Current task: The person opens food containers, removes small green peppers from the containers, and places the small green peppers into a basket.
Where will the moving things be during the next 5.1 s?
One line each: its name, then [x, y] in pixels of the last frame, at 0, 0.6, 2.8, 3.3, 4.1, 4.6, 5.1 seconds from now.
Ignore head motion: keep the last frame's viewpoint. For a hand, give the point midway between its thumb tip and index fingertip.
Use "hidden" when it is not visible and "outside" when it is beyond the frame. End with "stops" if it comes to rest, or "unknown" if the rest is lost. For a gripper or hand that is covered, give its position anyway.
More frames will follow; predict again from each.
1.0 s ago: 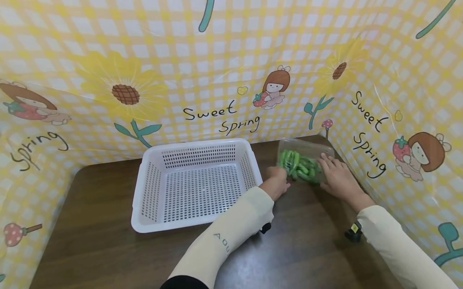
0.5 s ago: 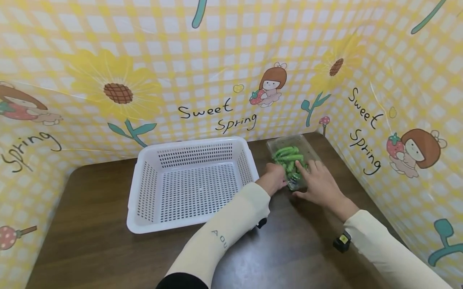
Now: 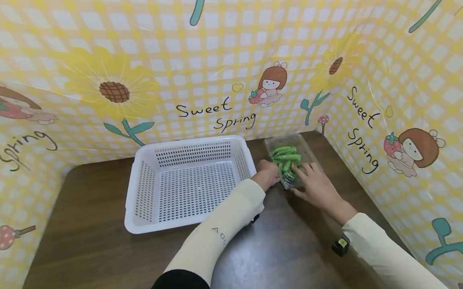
clear plastic clamshell container: [290, 161] [291, 160] [283, 163] [283, 163] [278, 164] stops
right hand: [284, 177] [281, 187] [347, 166] [338, 176] [304, 153] [275, 148] [269, 154]

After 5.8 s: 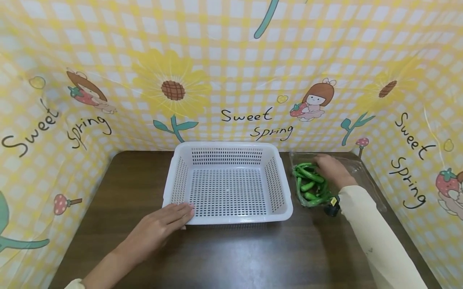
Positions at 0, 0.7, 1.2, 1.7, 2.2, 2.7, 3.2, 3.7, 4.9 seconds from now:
small green pepper: [306, 165] [277, 141] [214, 153] [203, 163] stops
small green pepper: hidden hidden [304, 165] [304, 165] [304, 165] [304, 165] [304, 165] [303, 165] [303, 153]
right hand: [304, 166] [272, 144] [213, 154] [201, 163] [200, 165] [236, 139] [296, 154] [301, 160] [301, 154]

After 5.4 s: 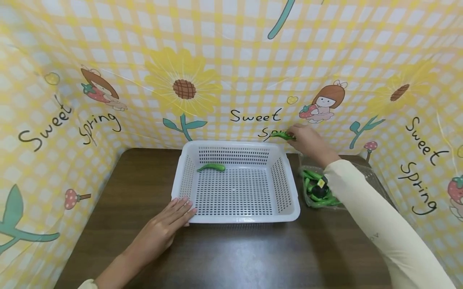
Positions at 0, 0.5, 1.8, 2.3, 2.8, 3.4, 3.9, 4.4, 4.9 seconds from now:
small green pepper: [283, 136] [236, 143] [210, 172] stops
right hand: [278, 139] [234, 144] [209, 173] [215, 163] [290, 143] [310, 175] [315, 190] [324, 190] [320, 189]

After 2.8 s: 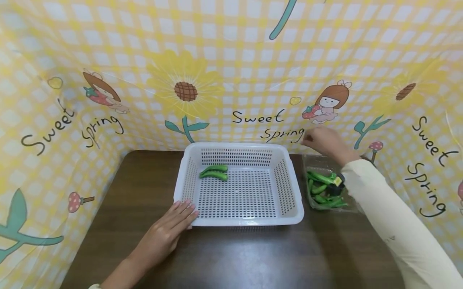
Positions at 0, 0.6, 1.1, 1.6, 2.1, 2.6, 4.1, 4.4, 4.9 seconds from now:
small green pepper: hidden hidden hidden [331, 186] [327, 184] [309, 171] [210, 174] [210, 182] [211, 183]
right hand: [293, 144] [314, 176] [319, 192] [328, 191] [324, 191] [302, 174] [209, 179] [206, 184] [207, 185]

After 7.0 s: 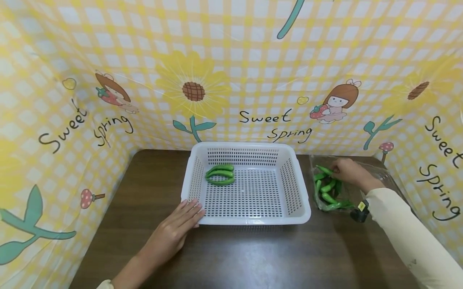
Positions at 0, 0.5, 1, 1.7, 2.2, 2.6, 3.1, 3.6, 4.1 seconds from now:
small green pepper: [328, 172] [319, 156] [298, 141] [241, 150] [219, 178] [218, 185] [218, 186] [222, 187] [222, 187]
right hand: [320, 173] [312, 161] [291, 148] [237, 155] [217, 180] [217, 189] [216, 189] [232, 162] [311, 156]

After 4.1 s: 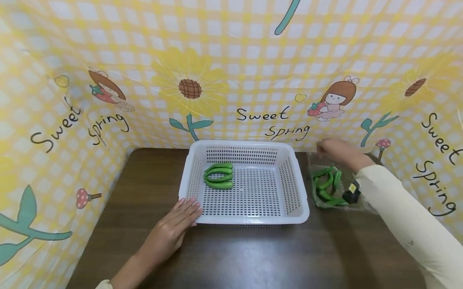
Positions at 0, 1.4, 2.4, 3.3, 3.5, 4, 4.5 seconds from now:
small green pepper: [323, 172] [319, 158] [253, 143] [210, 186] [210, 188] [210, 189] [214, 190]
right hand: [309, 154] [312, 162] [248, 147] [205, 188] [204, 191] [204, 190] [207, 188]

